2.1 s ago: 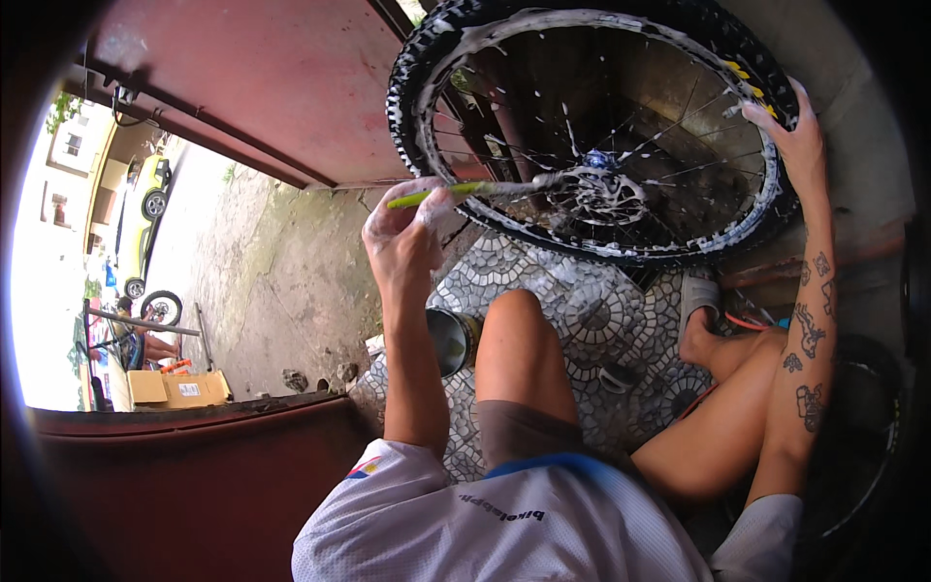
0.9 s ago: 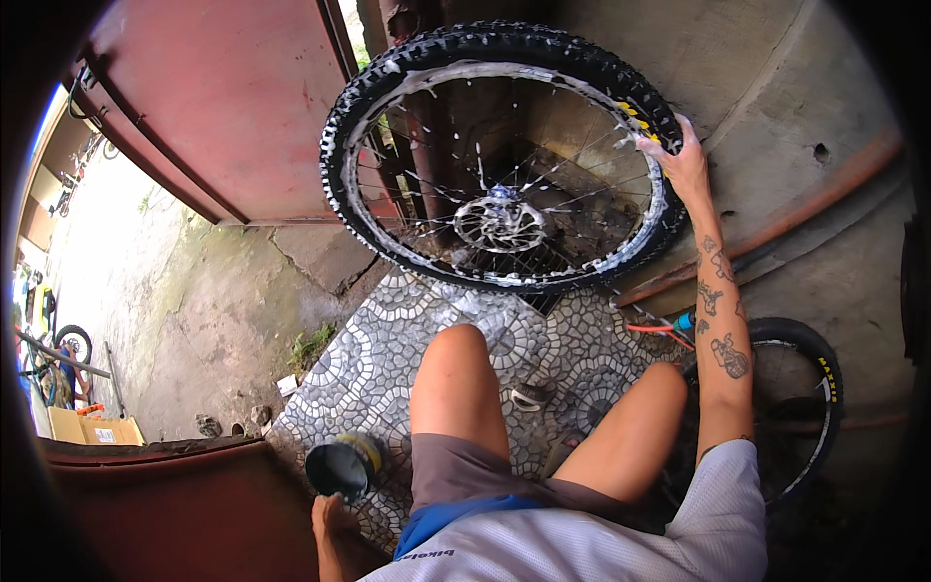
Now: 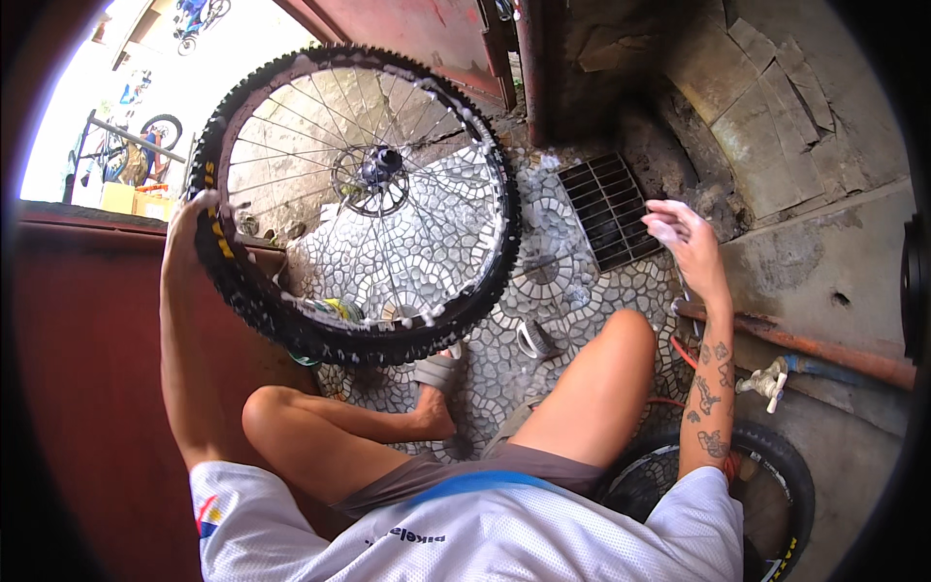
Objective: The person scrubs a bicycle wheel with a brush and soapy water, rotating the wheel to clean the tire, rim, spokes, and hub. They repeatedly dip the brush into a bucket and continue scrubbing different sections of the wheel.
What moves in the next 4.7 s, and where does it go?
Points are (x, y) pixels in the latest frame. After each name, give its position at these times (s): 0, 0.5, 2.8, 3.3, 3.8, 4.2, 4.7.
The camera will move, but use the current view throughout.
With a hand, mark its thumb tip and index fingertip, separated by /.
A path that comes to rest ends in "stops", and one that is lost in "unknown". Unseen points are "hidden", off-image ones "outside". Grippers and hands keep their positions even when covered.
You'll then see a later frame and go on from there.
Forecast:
soapy bicycle wheel with knobby black tire: (356, 201) (355, 194) hidden (625, 118) (625, 103) (631, 111) (624, 115)
small dark green bucket: (326, 329) (326, 329) (326, 329) (326, 329) (529, 259) (433, 251) (432, 250)
small black and white scrub brush: (534, 339) (534, 339) (544, 351) (600, 341) stops
left hand: (212, 197)/(220, 203) (218, 315)/(210, 283) (546, 344)/(527, 344) (553, 292)/(552, 289) (528, 265)/(521, 259) (447, 247)/(441, 244) (421, 239)/(420, 244)
right hand: (653, 222)/(650, 203) (651, 181)/(650, 156) unknown

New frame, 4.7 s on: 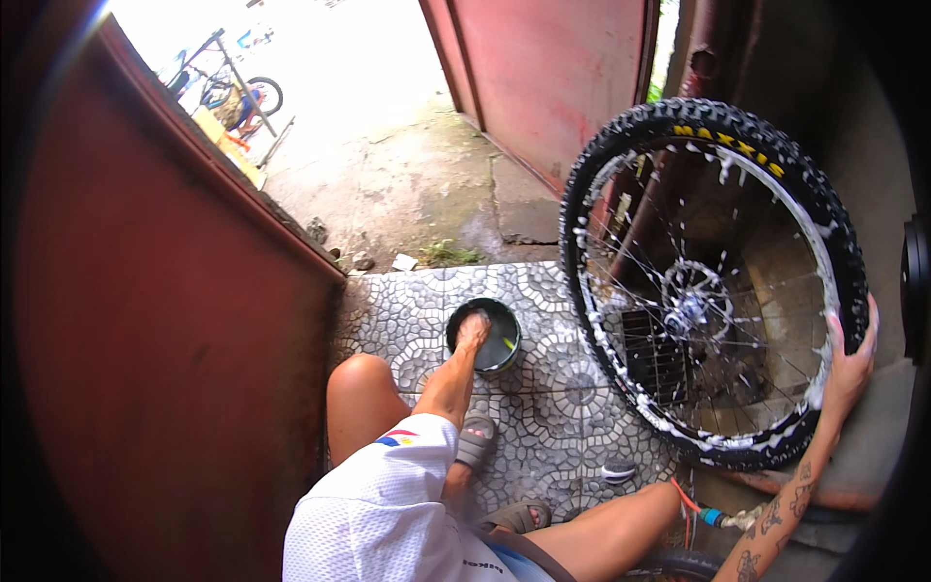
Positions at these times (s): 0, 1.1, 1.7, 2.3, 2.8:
small dark green bucket: (483, 336) (448, 308) stops
soapy yellow-green sponge: hidden (423, 281) (742, 163) (747, 189) (624, 158)
left hand: (477, 323)/(474, 327) (423, 273)/(419, 279) (746, 180)/(736, 160) (739, 199)/(744, 186) (657, 153)/(650, 141)

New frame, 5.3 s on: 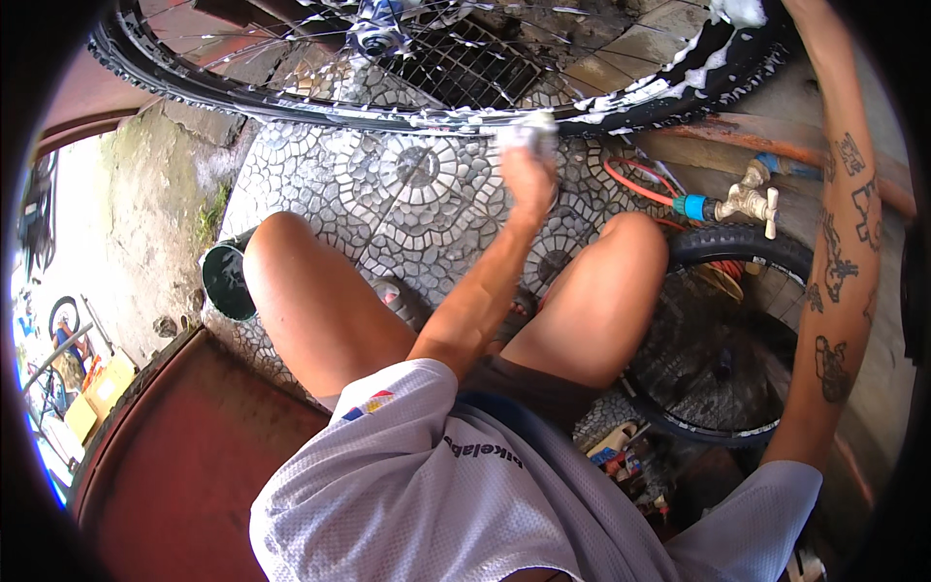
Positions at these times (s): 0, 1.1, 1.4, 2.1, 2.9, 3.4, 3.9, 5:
soapy yellow-green sponge: (532, 132) (655, 92) (695, 60) (726, 5) hidden hidden outside outside
left hand: (535, 136)/(529, 135) (654, 129)/(656, 107) (675, 105)/(689, 84) (706, 22)/(755, 11) unknown

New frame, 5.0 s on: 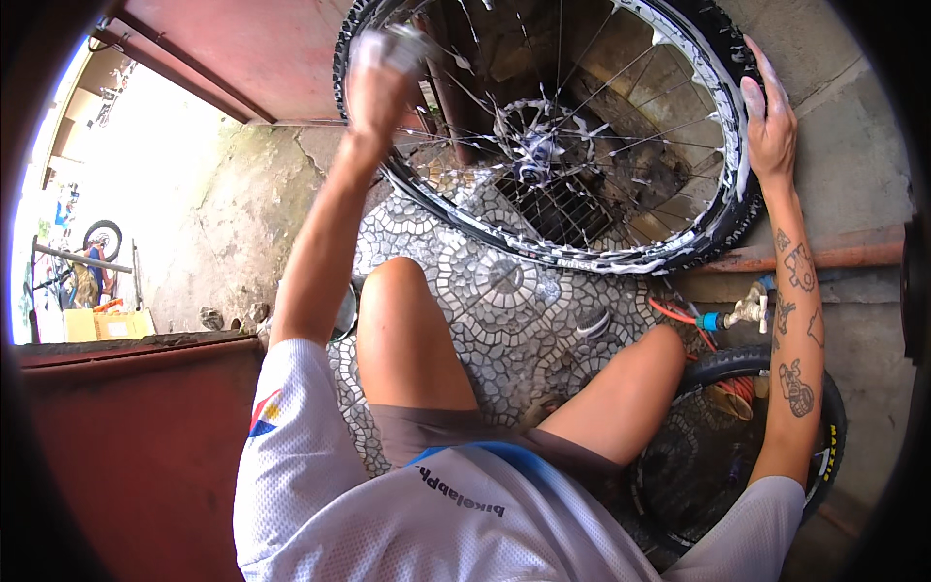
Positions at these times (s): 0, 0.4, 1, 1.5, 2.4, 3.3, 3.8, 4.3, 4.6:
soapy bicycle wheel with knobby black tire: (550, 119) (545, 122) (543, 129) (544, 129) (545, 135) (547, 145) (551, 147) stops
soapy yellow-green sponge: (399, 48) (425, 93) (490, 154) (446, 145) (490, 167) (444, 173) (423, 197) (487, 188) (514, 192)
left hand: (419, 65)/(431, 46) (427, 94)/(433, 89) (480, 163)/(487, 155) (441, 149)/(437, 141) (490, 170)/(490, 161) (458, 182)/(457, 176) (433, 189)/(432, 183) (476, 186)/(479, 182) (502, 186)/(509, 179)
right hand: (753, 81)/(749, 45) (755, 80)/(751, 45) (754, 81)/(752, 46) (758, 80)/(754, 47) (757, 78)/(757, 48) (758, 78)/(757, 47) (763, 78)/(760, 49) (770, 83)/(771, 55) (767, 81)/(768, 53)

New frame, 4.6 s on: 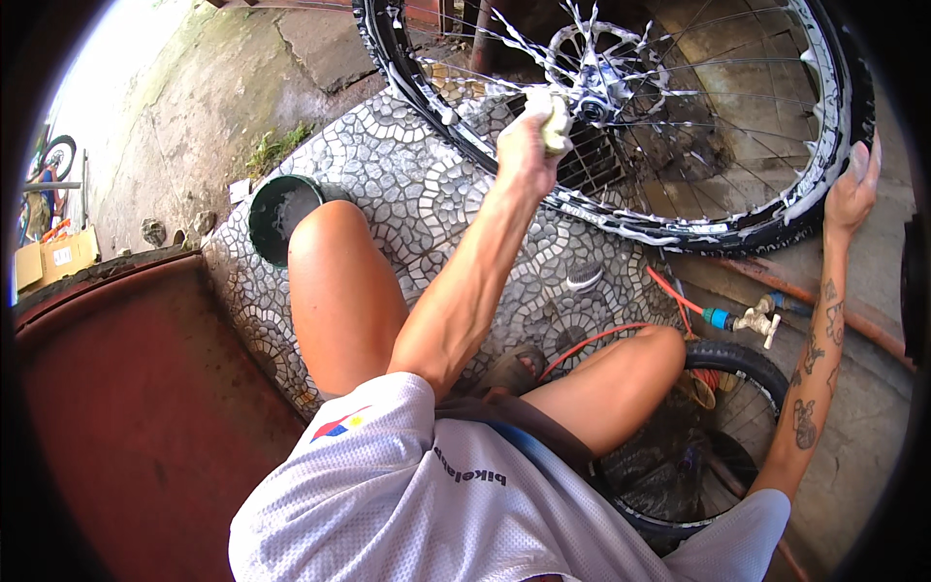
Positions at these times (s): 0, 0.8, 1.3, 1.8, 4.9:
soapy yellow-green sponge: (548, 119) (549, 125) (477, 156) (543, 151) (600, 169)
left hand: (537, 109)/(545, 104) (556, 128)/(559, 120) (496, 153)/(497, 150) (546, 161)/(541, 154) unknown

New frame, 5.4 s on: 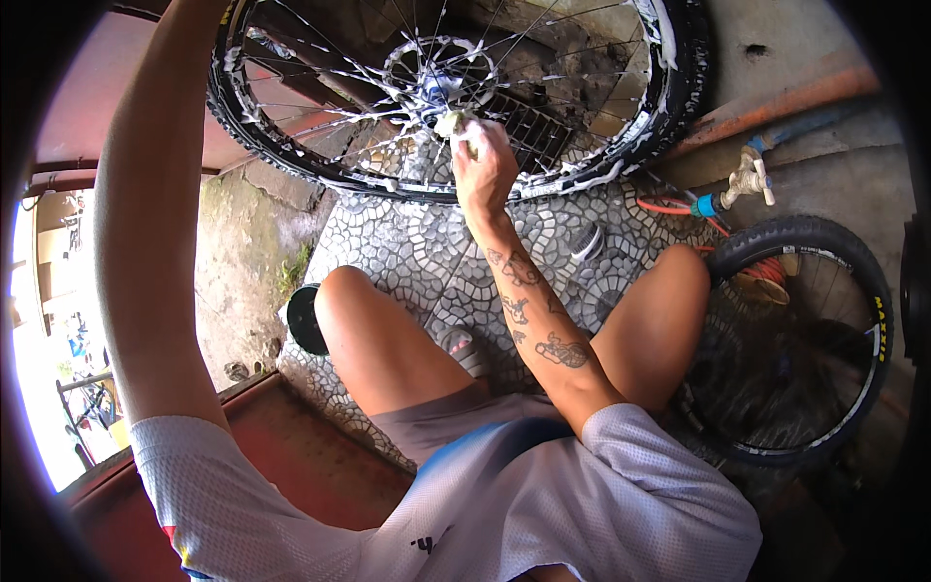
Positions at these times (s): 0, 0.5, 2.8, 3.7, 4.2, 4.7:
soapy bicycle wheel with knobby black tire: hidden (462, 62) (463, 46) (436, 57) (434, 56) (403, 37)
soapy yellow-green sponge: (458, 127) (489, 113) (646, 60) (473, 79) outside (427, 5)
right hand: (461, 147)/(468, 130) (480, 122)/(484, 118) (650, 46)/(636, 36) (482, 105)/(489, 82) outside (453, 9)/(453, 0)

